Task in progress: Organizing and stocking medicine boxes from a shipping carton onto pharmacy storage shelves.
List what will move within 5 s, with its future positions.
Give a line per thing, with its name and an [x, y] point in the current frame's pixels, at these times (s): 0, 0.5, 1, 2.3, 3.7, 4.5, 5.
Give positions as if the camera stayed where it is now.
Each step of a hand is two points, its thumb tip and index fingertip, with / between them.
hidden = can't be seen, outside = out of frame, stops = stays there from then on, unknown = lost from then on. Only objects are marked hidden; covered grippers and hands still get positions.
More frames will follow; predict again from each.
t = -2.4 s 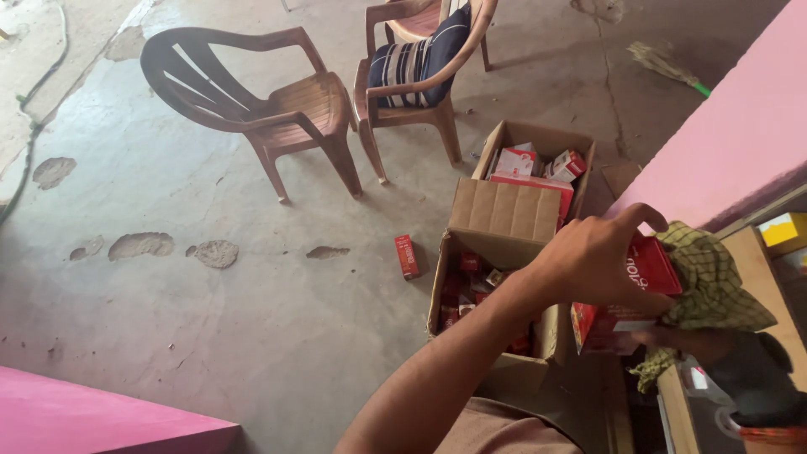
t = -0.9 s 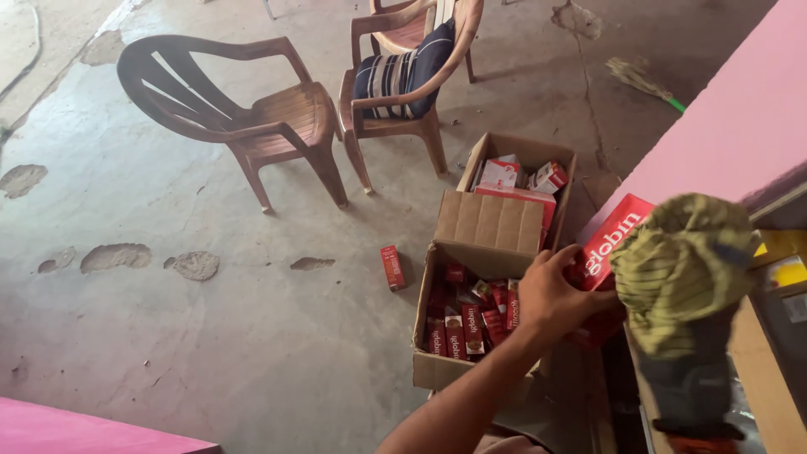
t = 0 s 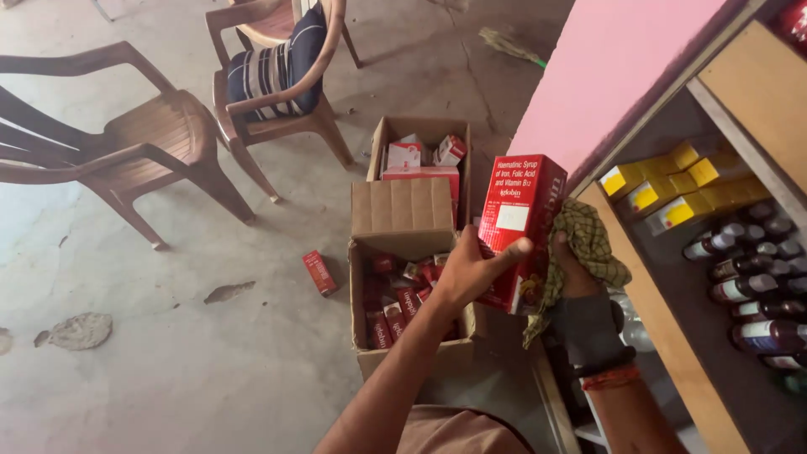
yellow checked cloth: [583, 250] [556, 255] [557, 251] [560, 249] outside outside outside
red Iglobin syrup box: [520, 230] [493, 214] [494, 227] [484, 258] outside outside outside
left hand: [519, 239]/[500, 236] [478, 212]/[487, 217] [465, 206]/[474, 212] [493, 229]/[477, 218] outside outside outside
right hand: [565, 234]/[539, 221] [532, 245]/[528, 226] [522, 244]/[526, 223] [516, 255]/[526, 230] outside outside outside

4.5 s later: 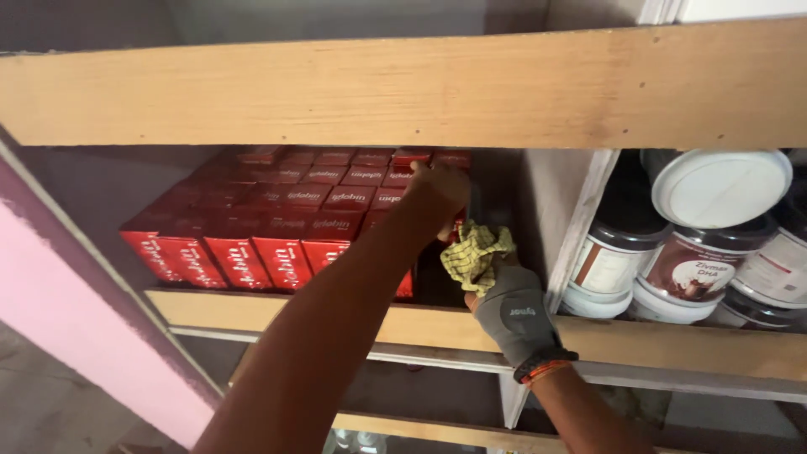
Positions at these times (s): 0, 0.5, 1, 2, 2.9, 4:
yellow checked cloth: [477, 256] [477, 261] [482, 253] outside outside outside
left hand: [445, 235]/[458, 183] [431, 218]/[435, 185] [453, 247]/[441, 201] outside outside outside
right hand: [466, 290]/[470, 264] [470, 290]/[473, 267] [470, 274]/[474, 246] outside outside outside

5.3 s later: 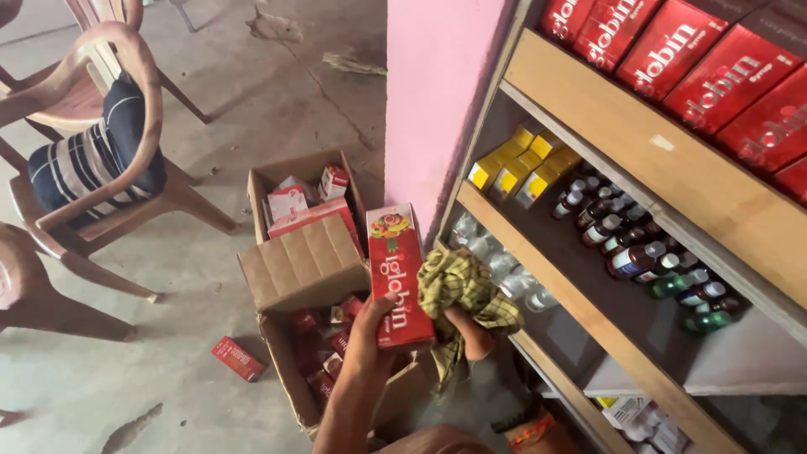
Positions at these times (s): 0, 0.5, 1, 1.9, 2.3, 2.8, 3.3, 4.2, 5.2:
yellow checked cloth: [462, 290] [508, 258] [470, 288] [467, 300] [492, 285] [482, 316] [535, 285] [633, 238] outside
red Iglobin syrup box: [398, 275] [442, 309] [418, 310] [408, 313] [438, 306] [404, 286] [429, 285] [543, 205] outside
left hand: [388, 300]/[403, 292] [417, 334]/[427, 331] [414, 297]/[407, 280] [380, 290]/[404, 287] [441, 296]/[430, 289] [389, 277]/[409, 275] [433, 294]/[446, 274] [570, 269]/[515, 242] outside
right hand: [453, 317]/[450, 295] [500, 248]/[456, 239] [459, 306]/[448, 289] [447, 334]/[443, 310] [470, 305]/[469, 281] [468, 345]/[466, 335] [486, 312]/[491, 298] [584, 258]/[595, 233] outside

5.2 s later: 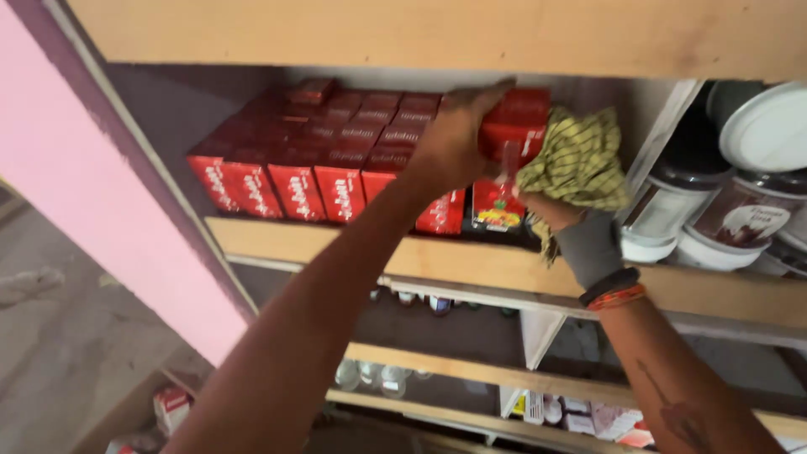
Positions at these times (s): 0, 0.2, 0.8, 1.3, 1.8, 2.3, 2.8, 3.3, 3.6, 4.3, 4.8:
yellow checked cloth: [575, 161] [555, 193] [530, 200] [523, 212] [508, 226] [505, 221] [520, 212] [543, 215] [394, 309] outside outside
red Iglobin syrup box: [507, 158] [505, 173] [489, 183] [491, 177] [495, 176] [498, 169] [487, 173] [487, 173] [487, 173] hidden hidden
left hand: [499, 176]/[508, 80] [494, 192]/[512, 105] [478, 201]/[483, 137] [475, 202]/[484, 142] [479, 199]/[485, 145] [485, 196]/[497, 153] [479, 206]/[489, 158] [432, 250]/[429, 184] [406, 357]/[330, 288] outside outside
right hand: [528, 198]/[526, 186] [516, 209]/[524, 192] [495, 221]/[502, 205] [497, 231]/[502, 211] [500, 260]/[506, 255] [496, 247]/[501, 227] [501, 228]/[511, 200] [556, 243]/[538, 213] [382, 338]/[380, 301] outside outside

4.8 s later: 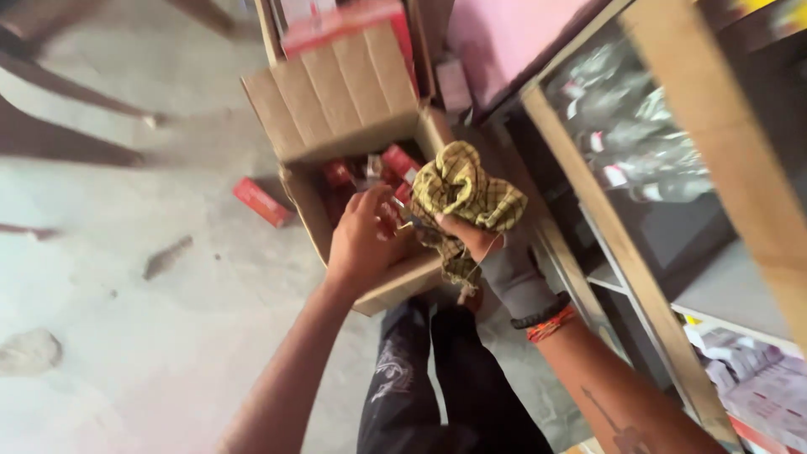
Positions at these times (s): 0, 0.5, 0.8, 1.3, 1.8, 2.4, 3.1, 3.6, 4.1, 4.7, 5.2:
yellow checked cloth: [464, 195] [440, 205] [428, 201] [425, 213] [426, 213] [422, 216] [431, 224] [432, 176] [519, 167] [643, 153] [679, 182]
red Iglobin syrup box: hidden [396, 201] [396, 201] hidden hidden hidden [366, 233] [370, 176] [424, 158] [477, 137] [537, 196]
left hand: [413, 235]/[390, 190] [397, 223]/[391, 217] [410, 208]/[395, 191] [416, 209]/[399, 195] [406, 200]/[401, 195] [408, 218]/[402, 205] [366, 268]/[374, 259] [363, 249]/[368, 239] [420, 267]/[411, 218] [491, 189]/[501, 165] [527, 231]/[510, 190]
right hand: [442, 220]/[445, 197] [424, 217]/[428, 205] [418, 219]/[415, 208] [412, 224]/[415, 213] [413, 224]/[416, 214] [411, 225]/[414, 214] [412, 243]/[414, 221] [413, 214]/[420, 156] [467, 213]/[480, 162] [569, 243]/[611, 133] [583, 259]/[727, 125]

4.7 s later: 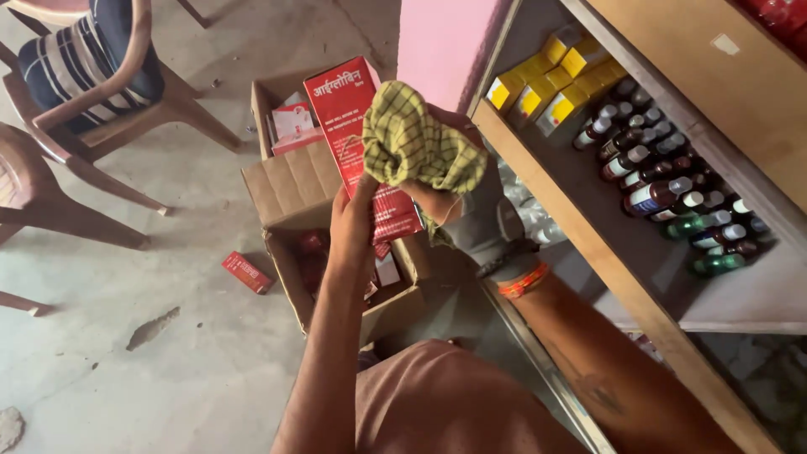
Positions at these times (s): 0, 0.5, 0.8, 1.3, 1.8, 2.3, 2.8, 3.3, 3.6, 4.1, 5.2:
yellow checked cloth: [419, 141] [425, 148] [437, 209] [490, 147] [490, 172] [461, 233] [501, 155] [507, 196] [480, 240] [491, 206] [621, 249]
red Iglobin syrup box: [362, 149] [398, 176] [394, 171] [426, 199] [430, 216] [419, 208] [440, 229] [439, 246] [419, 230] [445, 229] [555, 235]
left hand: [372, 172]/[384, 165] [394, 192]/[395, 180] [390, 188]/[382, 177] [426, 218]/[397, 186] [389, 220]/[417, 199] [399, 218]/[398, 189] [435, 241]/[414, 209] [419, 234]/[432, 203] [416, 226]/[423, 210] [443, 238]/[433, 206] [574, 227]/[543, 204]
right hand: [397, 184]/[407, 136] [401, 188]/[431, 123] [414, 232]/[434, 183] [477, 168]/[465, 153] [469, 190]/[454, 175] [482, 246]/[473, 212] [477, 172]/[477, 157] [485, 219]/[483, 197] [450, 257]/[453, 230] [464, 225]/[482, 187] [586, 254]/[583, 227]

